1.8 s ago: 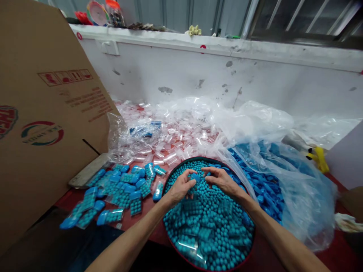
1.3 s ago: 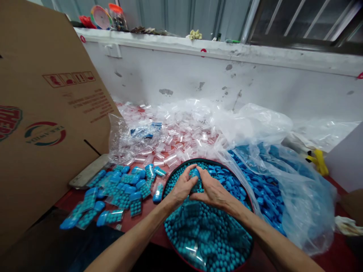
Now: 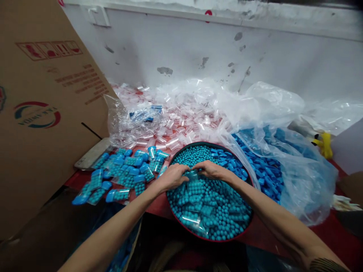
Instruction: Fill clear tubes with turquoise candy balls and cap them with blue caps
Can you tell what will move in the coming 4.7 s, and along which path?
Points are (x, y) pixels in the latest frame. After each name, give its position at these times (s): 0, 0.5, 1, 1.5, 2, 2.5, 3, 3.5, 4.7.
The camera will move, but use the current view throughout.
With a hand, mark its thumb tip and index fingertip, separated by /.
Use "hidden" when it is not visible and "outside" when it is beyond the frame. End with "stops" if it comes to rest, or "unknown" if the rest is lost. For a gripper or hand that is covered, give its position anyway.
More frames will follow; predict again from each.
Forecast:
clear tube of turquoise candy: (193, 178) (195, 175) (195, 174) (194, 164) (199, 164) (193, 163) (192, 164) (197, 162) (188, 164)
blue cap: hidden hidden hidden hidden hidden hidden (213, 155) (201, 154) (207, 159)
left hand: (188, 180)/(192, 173) (191, 176)/(196, 171) (192, 174)/(195, 172) (196, 160)/(194, 160) (202, 160)/(203, 160) (198, 158)/(198, 158) (195, 158)/(196, 158) (201, 158)/(200, 156) (193, 157)/(192, 154)
right hand: (201, 174)/(191, 172) (198, 172)/(193, 170) (199, 172)/(197, 173) (201, 169)/(199, 166) (202, 166)/(202, 162) (215, 165)/(216, 166) (211, 157)/(211, 155) (203, 154)/(198, 152) (206, 160)/(205, 160)

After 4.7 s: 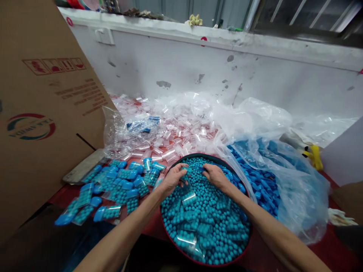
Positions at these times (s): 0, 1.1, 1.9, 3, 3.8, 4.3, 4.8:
clear tube of turquoise candy: (184, 178) (191, 177) (193, 178) (148, 173) stops
blue cap: (204, 172) (193, 169) (192, 168) (149, 165) (153, 165) stops
clear tube of turquoise candy: hidden hidden hidden (190, 199) (192, 185) (192, 187) (194, 184)
blue cap: hidden hidden hidden hidden hidden (207, 176) (197, 176)
left hand: (190, 170)/(189, 166) (195, 171)/(195, 165) (198, 170)/(197, 164) (154, 166)/(151, 158) (199, 185)/(197, 183) (197, 184)/(197, 180) (199, 182)/(198, 172)
right hand: (202, 172)/(202, 172) (204, 167)/(200, 159) (190, 185)/(189, 164) (195, 193)/(199, 195) (207, 170)/(206, 171) (212, 176)/(210, 176) (204, 183)/(199, 171)

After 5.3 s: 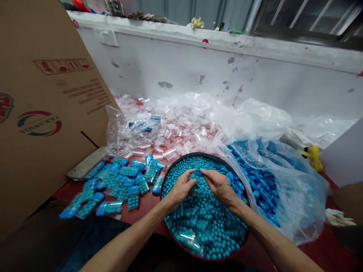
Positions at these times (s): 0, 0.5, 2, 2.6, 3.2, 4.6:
clear tube of turquoise candy: (194, 182) (195, 182) (194, 186) (197, 184) (161, 167) (156, 172)
blue cap: (197, 173) (199, 174) (196, 178) (196, 175) (165, 160) (160, 165)
clear tube of turquoise candy: hidden hidden hidden hidden (187, 187) (200, 167)
left hand: (198, 179)/(198, 171) (200, 180)/(199, 170) (199, 181)/(197, 176) (202, 179)/(202, 172) (167, 162)/(166, 156) (200, 170)/(200, 166)
right hand: (205, 178)/(198, 171) (206, 179)/(204, 167) (205, 181)/(201, 173) (194, 197)/(195, 169) (197, 181)/(191, 173) (204, 164)/(200, 167)

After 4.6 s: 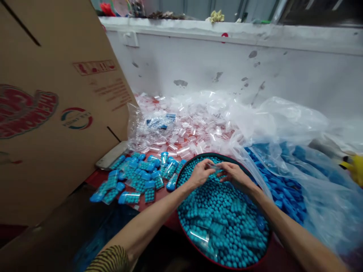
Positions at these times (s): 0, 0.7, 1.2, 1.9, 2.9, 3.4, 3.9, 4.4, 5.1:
clear tube of turquoise candy: (215, 168) (197, 174) (215, 180) (205, 180) (213, 181) (211, 181) (209, 184) (213, 180) (170, 164)
blue cap: hidden hidden hidden (230, 179) (215, 173) (213, 174) (213, 177) (214, 172) (174, 158)
left hand: (214, 170)/(215, 167) (198, 174)/(202, 170) (213, 184)/(219, 179) (211, 176)/(210, 175) (216, 180)/(217, 174) (216, 177)/(216, 169) (216, 181)/(215, 173) (221, 175)/(219, 168) (177, 161)/(175, 152)
right hand: (219, 165)/(215, 167) (215, 182)/(208, 173) (219, 180)/(213, 178) (233, 186)/(229, 183) (218, 177)/(210, 172) (218, 177)/(211, 177) (221, 176)/(216, 165) (210, 188)/(212, 166) (242, 189)/(237, 185)

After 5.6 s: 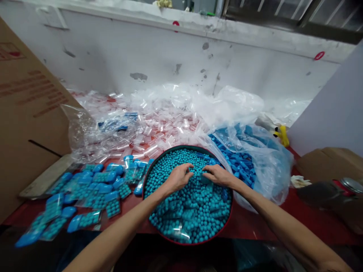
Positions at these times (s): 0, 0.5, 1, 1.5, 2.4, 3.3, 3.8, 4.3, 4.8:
clear tube of turquoise candy: (193, 175) (184, 172) (180, 173) (180, 174) (180, 177) (182, 173) (138, 168) (131, 174) (131, 174)
blue cap: hidden (202, 155) (187, 163) (184, 166) (183, 169) (182, 166) (141, 161) hidden hidden
clear tube of turquoise candy: hidden hidden hidden hidden hidden hidden hidden (200, 188) (201, 170)
left hand: (194, 174)/(196, 168) (190, 168)/(188, 168) (187, 169)/(185, 169) (185, 170)/(184, 168) (187, 173)/(187, 166) (186, 169)/(185, 163) (145, 165)/(143, 157) (194, 188)/(198, 187) (201, 172)/(203, 170)
right hand: (204, 175)/(201, 176) (200, 157)/(200, 155) (191, 166)/(186, 165) (188, 167)/(183, 162) (194, 172)/(189, 167) (178, 183)/(180, 162) (207, 172)/(199, 171) (212, 188)/(205, 190) (201, 174)/(199, 163)

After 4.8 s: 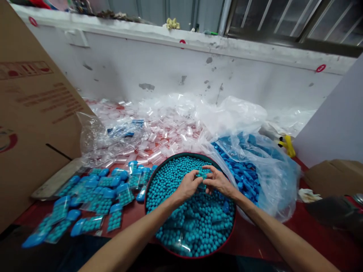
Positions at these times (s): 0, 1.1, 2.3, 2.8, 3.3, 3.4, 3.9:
clear tube of turquoise candy: (203, 178) (178, 182) (184, 180) (180, 184) (182, 174) (182, 173) (173, 178)
blue cap: hidden (216, 166) (186, 172) (183, 177) (182, 167) (182, 166) (172, 171)
left hand: (204, 179)/(205, 177) (180, 174)/(183, 173) (188, 175)/(188, 169) (186, 177)/(187, 173) (186, 169)/(186, 160) (186, 168)/(187, 161) (176, 171)/(177, 168)
right hand: (203, 182)/(202, 170) (213, 170)/(212, 169) (190, 173)/(187, 172) (192, 180)/(187, 171) (178, 189)/(181, 163) (177, 186)/(180, 161) (170, 191)/(174, 166)

